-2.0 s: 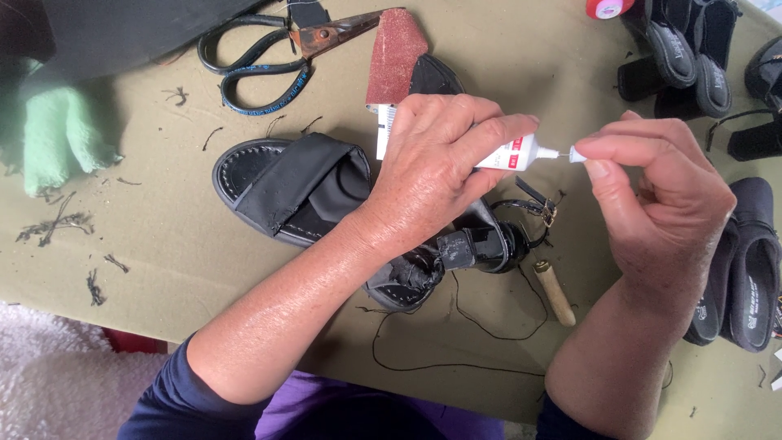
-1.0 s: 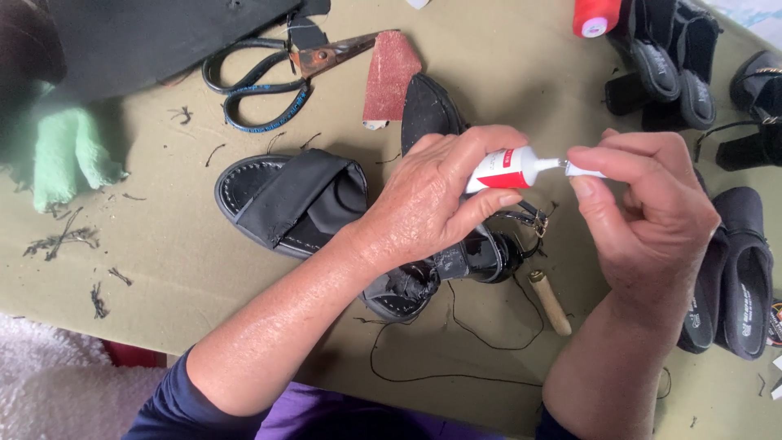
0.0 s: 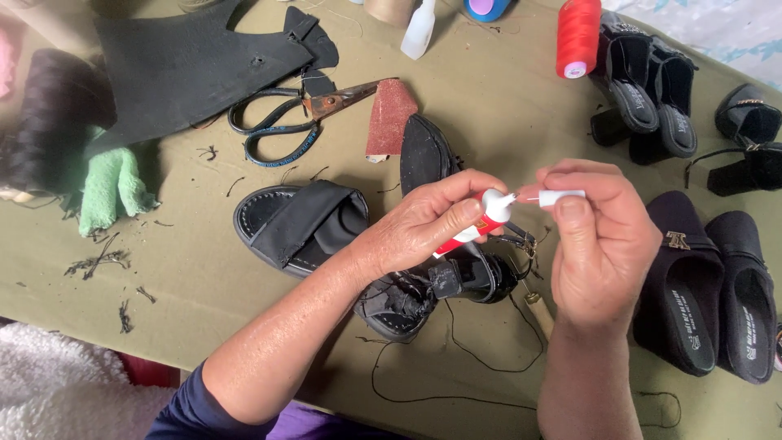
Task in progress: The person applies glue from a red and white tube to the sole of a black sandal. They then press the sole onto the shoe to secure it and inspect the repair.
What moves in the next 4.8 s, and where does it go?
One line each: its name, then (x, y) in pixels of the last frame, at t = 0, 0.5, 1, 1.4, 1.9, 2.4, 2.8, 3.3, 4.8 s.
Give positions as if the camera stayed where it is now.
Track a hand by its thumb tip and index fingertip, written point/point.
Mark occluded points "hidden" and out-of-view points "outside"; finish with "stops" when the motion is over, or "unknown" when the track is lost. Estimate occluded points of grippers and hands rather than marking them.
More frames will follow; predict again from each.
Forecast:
red and white glue tube: (477, 225) (484, 220) (484, 218) (483, 217) (482, 217) (476, 201) (471, 200) (467, 197) (417, 148)
small white glue cap: (561, 197) (548, 196) (548, 197) (547, 199) (548, 192) (545, 191) (557, 188) (537, 197) (508, 151)
left hand: (482, 203)/(506, 201) (488, 209)/(506, 205) (486, 210)/(508, 204) (485, 207)/(505, 203) (486, 209)/(505, 204) (492, 215)/(501, 193) (497, 223)/(497, 185) (493, 225)/(490, 179) (354, 111)/(380, 107)
right hand: (564, 192)/(550, 188) (551, 191)/(541, 190) (553, 190)/(539, 191) (550, 190)/(533, 192) (551, 184)/(537, 185) (540, 190)/(532, 177) (555, 187)/(546, 174) (529, 199)/(529, 182) (518, 138)/(520, 117)

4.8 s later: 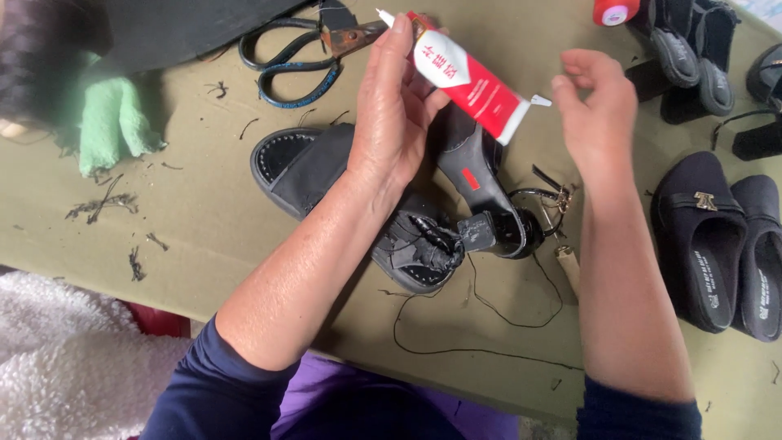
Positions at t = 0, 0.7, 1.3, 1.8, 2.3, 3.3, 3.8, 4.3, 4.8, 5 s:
red and white glue tube: (464, 81) (577, 220) (590, 227) (621, 222) (632, 231) (596, 146) (539, 81) (546, 73) (548, 66) (548, 65)
black heeled sandal with ankle strap: (474, 181) (474, 181) (474, 181) (474, 181) (474, 181) (467, 165) (462, 164) stops
left hand: (400, 31)/(424, 32) (519, 252)/(516, 188) (436, 298)/(437, 252) (368, 220)/(360, 170) (507, 253)/(491, 189) (434, 109)/(442, 128) (423, 108)/(446, 101) (425, 108)/(446, 97) stops
right hand: (561, 81)/(565, 57) (613, 227)/(582, 190) (623, 232)/(606, 208) (647, 241)/(641, 219) (671, 247)/(649, 215) (614, 144)/(621, 126) (557, 73)/(559, 58) (564, 57)/(564, 60) (565, 44)/(583, 38) (567, 43)/(580, 41)

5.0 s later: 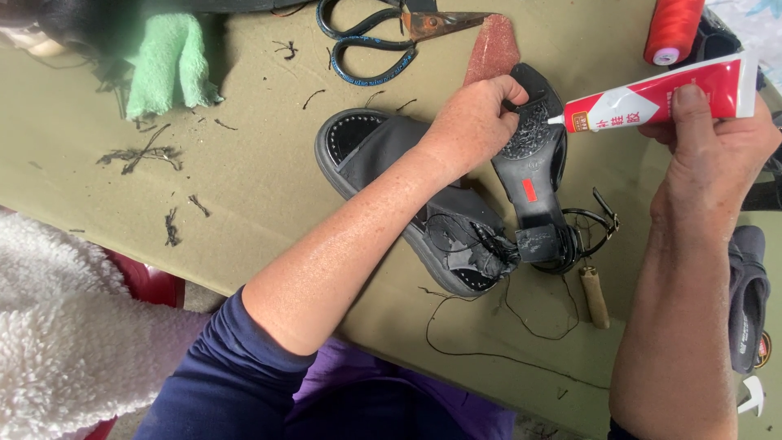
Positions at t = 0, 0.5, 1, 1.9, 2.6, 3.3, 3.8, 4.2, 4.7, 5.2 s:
red and white glue tube: (654, 100) (641, 92) (604, 75) (624, 80) (613, 112) (620, 109) (609, 105) (603, 116) (599, 125) (649, 117)
right hand: (687, 84)/(690, 84) (666, 77)/(663, 76) (619, 70)/(636, 100) (642, 65)/(653, 98) (633, 104)/(629, 114) (635, 100)/(638, 110) (625, 95)/(623, 104) (617, 112)/(617, 124) (613, 122)/(611, 131) (670, 106)/(667, 110)

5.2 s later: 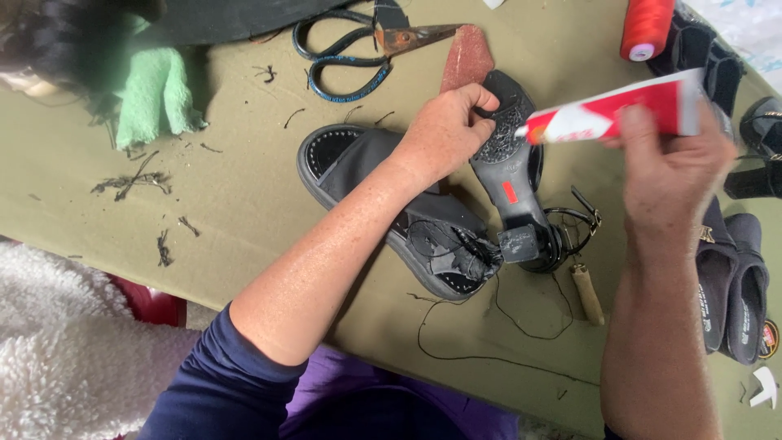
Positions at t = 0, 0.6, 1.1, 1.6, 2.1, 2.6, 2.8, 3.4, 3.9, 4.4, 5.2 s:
red and white glue tube: (611, 115) (714, 215) (651, 223) (645, 229) (619, 227) (629, 218) (629, 212) (652, 210) (679, 212) (661, 217) (652, 192)
black heeled sandal with ankle strap: (511, 180) (517, 178) (530, 186) (534, 187) (533, 187) (537, 190) (535, 190) (534, 191) (535, 193) (541, 194) (533, 195)
left hand: (486, 124)/(497, 113) (467, 166)/(508, 122) (466, 179)/(536, 139) (475, 190)/(536, 152) (482, 171)/(545, 122) (492, 185)/(547, 137) (495, 184)/(548, 140) (491, 183)/(537, 141) (494, 188)/(539, 144) (494, 184)/(550, 137) (486, 191)/(527, 148)
right hand: (629, 103)/(627, 107) (734, 228)/(716, 216) (675, 233)/(661, 220) (669, 236)/(662, 219) (646, 233)/(636, 214) (662, 234)/(645, 215) (656, 237)/(641, 221) (670, 236)/(654, 216) (706, 243)/(678, 218) (698, 241)/(670, 221) (668, 233)/(668, 222)

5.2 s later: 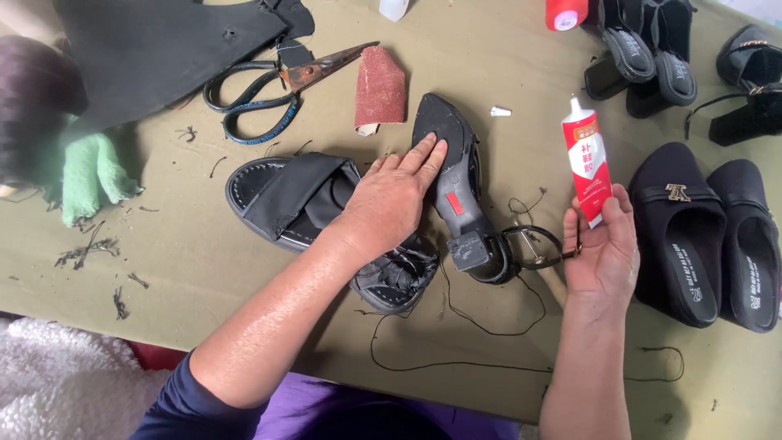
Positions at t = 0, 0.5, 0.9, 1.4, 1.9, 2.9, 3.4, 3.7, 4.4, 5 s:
red and white glue tube: (588, 163) (625, 151) (645, 158) (665, 161) (672, 162) (638, 162) (596, 194) (569, 202) (538, 203) (514, 204)
black heeled sandal with ankle strap: (457, 191) (459, 194) (460, 207) (458, 188) (454, 151) (471, 163) stops
left hand: (408, 196)/(441, 146) (419, 184)/(446, 120) (404, 175)/(508, 156) (478, 223)/(483, 183) (502, 155)/(488, 149) (435, 176)/(435, 137) (394, 174)/(451, 139) (386, 171)/(462, 149) (394, 176)/(428, 180) (394, 176)/(420, 181)
right hand: (612, 202)/(614, 191) (628, 205)/(633, 180) (624, 211)/(638, 178) (643, 215)/(661, 174) (651, 218)/(670, 181) (630, 218)/(652, 188) (608, 217)/(617, 185) (605, 210)/(598, 186) (571, 214)/(575, 189) (546, 214)/(550, 194)

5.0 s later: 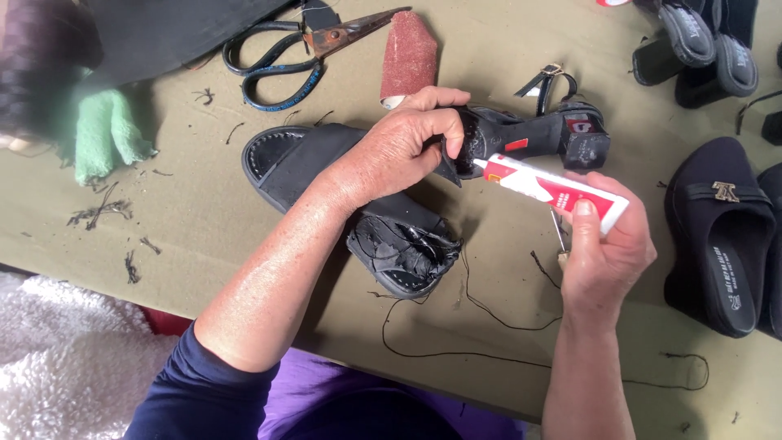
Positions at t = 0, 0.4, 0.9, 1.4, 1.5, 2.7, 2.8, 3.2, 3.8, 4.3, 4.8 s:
red and white glue tube: (552, 191) (554, 192) (560, 191) (581, 183) (594, 176) (584, 165) (577, 169) (561, 171) (561, 173) (561, 174) (548, 179)
black heeled sandal with ankle strap: (506, 138) (504, 138) (502, 138) (493, 139) (493, 140) (485, 129) stops
right hand: (588, 204)/(594, 182) (588, 205)/(594, 184) (593, 207)/(597, 190) (613, 197)/(627, 180) (620, 193)/(645, 169) (594, 168)/(614, 143) (583, 171)/(602, 142) (566, 169)/(584, 153) (565, 169)/(578, 156) (565, 169)/(573, 158) (550, 177)/(559, 161)

